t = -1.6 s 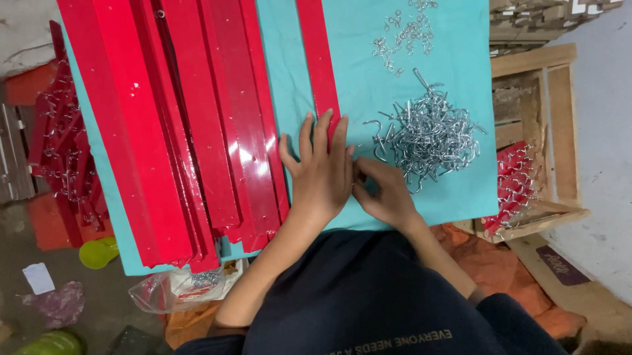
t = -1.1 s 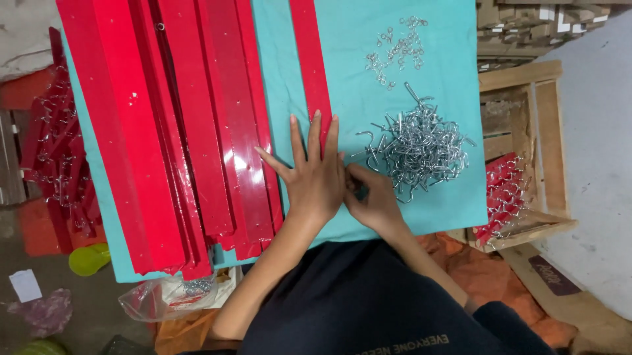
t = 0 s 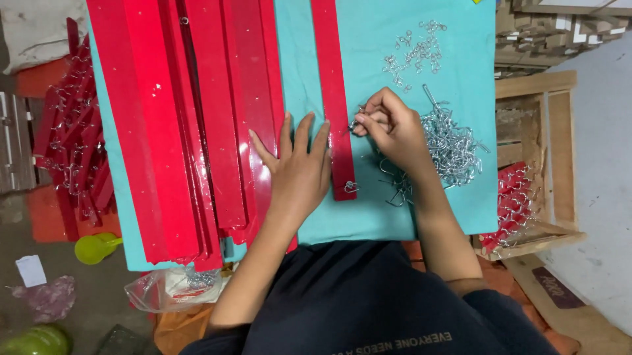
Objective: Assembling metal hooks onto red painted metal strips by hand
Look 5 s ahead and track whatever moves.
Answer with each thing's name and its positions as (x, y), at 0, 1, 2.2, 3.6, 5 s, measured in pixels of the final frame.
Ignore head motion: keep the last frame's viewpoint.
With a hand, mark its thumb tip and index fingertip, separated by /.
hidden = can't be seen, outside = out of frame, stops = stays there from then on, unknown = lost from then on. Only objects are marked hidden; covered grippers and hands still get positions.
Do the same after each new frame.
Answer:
red painted strip: (331, 71) (333, 58) (339, 78) (331, 70) (326, 66)
metal hook: hidden hidden hidden (386, 97) (346, 62)
left hand: (328, 150)/(327, 125) (335, 150)/(352, 113) (328, 137)/(331, 90) (340, 158)/(339, 123) (327, 151)/(325, 124)
right hand: (359, 119)/(366, 114) (346, 126)/(353, 134) (343, 136)/(355, 129) (386, 74)/(397, 64) (351, 60)/(344, 63)

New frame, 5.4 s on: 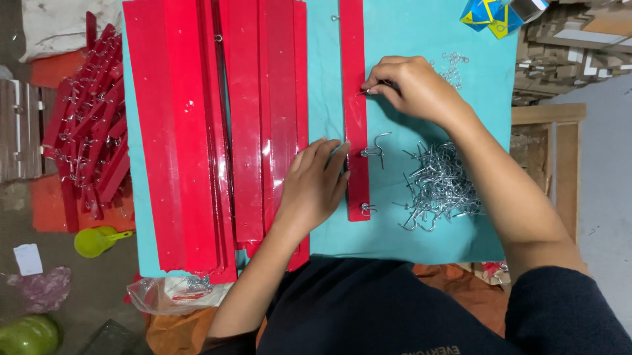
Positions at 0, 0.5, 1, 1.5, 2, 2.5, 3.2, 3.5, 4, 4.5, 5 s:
metal hook: (381, 147) (381, 147) (381, 147) (381, 147) (382, 141) (353, 138) (363, 124) (381, 40) (367, 20) (360, 17) (356, 27)
right hand: (374, 87)/(368, 90) (376, 88)/(370, 90) (368, 92)/(354, 91) (364, 104)/(359, 85) (391, 140)/(391, 135) (356, 135)/(371, 133) (355, 138)/(356, 130) (375, 45)/(380, 45) (365, 23)/(367, 24) (365, 28)/(364, 25) (359, 35)/(358, 32)

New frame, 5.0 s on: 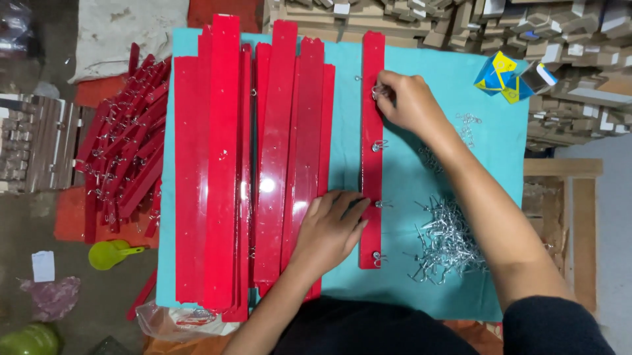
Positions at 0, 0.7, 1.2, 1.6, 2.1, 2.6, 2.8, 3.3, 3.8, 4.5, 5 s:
red painted strip: (371, 147) (371, 147) (371, 148) (372, 155) (373, 158) (373, 159) (374, 159) (377, 159) (375, 158) (373, 154) (371, 153)
metal hook: (379, 146) (379, 146) (379, 146) (379, 146) (379, 146) (379, 146) (379, 146) (379, 146) (379, 146) (384, 162) (380, 164)
metal hook: (378, 92) (374, 90) (376, 91) (379, 99) (378, 100) (380, 103) (385, 105) (389, 105) (382, 107) (394, 114) (394, 114)
left hand: (366, 218)/(366, 201) (367, 218)/(368, 203) (367, 219)/(367, 204) (369, 222)/(367, 204) (372, 230)/(369, 190) (367, 232)/(370, 201) (367, 233)/(372, 210) (365, 232)/(371, 219) (366, 231)/(370, 218) stops
right hand: (380, 96)/(380, 93) (379, 100)/(378, 94) (380, 100)/(380, 94) (386, 103)/(384, 99) (382, 101)/(383, 100) (386, 93)/(386, 102) (391, 94)/(387, 92) (397, 100)/(390, 87) (389, 107)/(383, 98) (392, 156)/(385, 116) (383, 158)/(381, 114)

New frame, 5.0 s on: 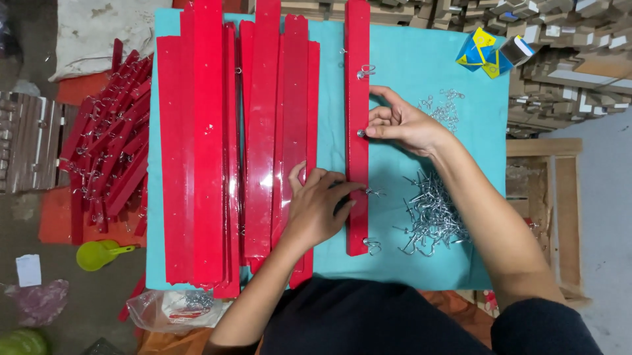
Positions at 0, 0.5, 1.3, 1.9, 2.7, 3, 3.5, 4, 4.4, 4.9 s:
red painted strip: (357, 129) (357, 132) (361, 134) (362, 134) (365, 145) (364, 144) stops
metal hook: hidden hidden hidden hidden (428, 154) (425, 113) (402, 41) (397, 36) (399, 35) (384, 36)
left hand: (353, 205)/(358, 188) (350, 204)/(355, 167) (351, 205)/(356, 169) (351, 205)/(356, 171) (351, 215)/(360, 182) (353, 209)/(365, 178) stops
right hand: (369, 135)/(366, 92) (383, 195)/(361, 141) (369, 204)/(361, 142) (403, 166)/(400, 143) (424, 164)/(430, 157) (431, 112)/(429, 105) (396, 42)/(400, 43) (392, 34)/(396, 38) (394, 33)/(395, 37) (383, 36)/(387, 39)

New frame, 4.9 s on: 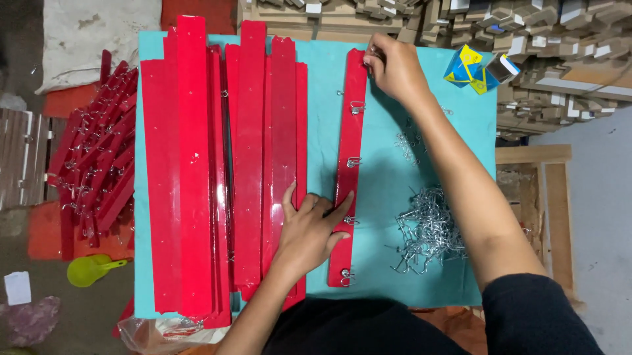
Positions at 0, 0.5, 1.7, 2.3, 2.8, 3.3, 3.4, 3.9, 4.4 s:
left hand: (345, 234)/(351, 197) (348, 235)/(352, 197) (345, 234)/(342, 183) (346, 231)/(343, 181) (331, 185)/(326, 148) (359, 87)/(340, 81) stops
right hand: (369, 56)/(373, 59) (369, 55)/(373, 56) (360, 27)/(355, 54) (358, 26)/(354, 50) (362, 67)/(378, 53) (384, 66)/(378, 64) (383, 67)/(374, 65) (382, 68)/(378, 68) (385, 65)/(370, 65)

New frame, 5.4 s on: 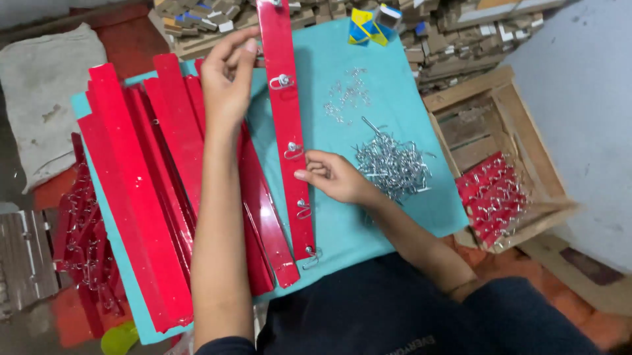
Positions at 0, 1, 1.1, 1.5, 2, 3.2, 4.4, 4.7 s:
red painted strip: (289, 143) (530, 213) (551, 216) (586, 177) (525, 138) (490, 152) stops
metal hook: (312, 255) (432, 268) (446, 261) (487, 215) (471, 173) (437, 179) (443, 183) hidden
metal hook: (303, 209) (480, 225) (495, 226) (526, 192) (490, 159) (458, 170) stops
metal hook: (293, 151) (530, 193) (548, 198) (576, 172) (517, 139) (483, 155) stops
metal hook: (281, 82) hidden hidden hidden (546, 122) (509, 143) stops
metal hook: (272, 3) hidden hidden hidden (571, 112) (529, 134) stops
left hand: (259, 48)/(260, 36) (476, 305)/(462, 259) (499, 300)/(478, 261) (548, 234)/(526, 209) (531, 164)/(506, 155) (467, 172)/(456, 163) stops
right hand: (297, 176)/(298, 176) (511, 220)/(496, 213) (528, 221)/(513, 216) (550, 183)/(548, 191) (504, 145)/(497, 150) (486, 161)/(484, 164) (493, 164)/(494, 166) (487, 166)/(487, 168)

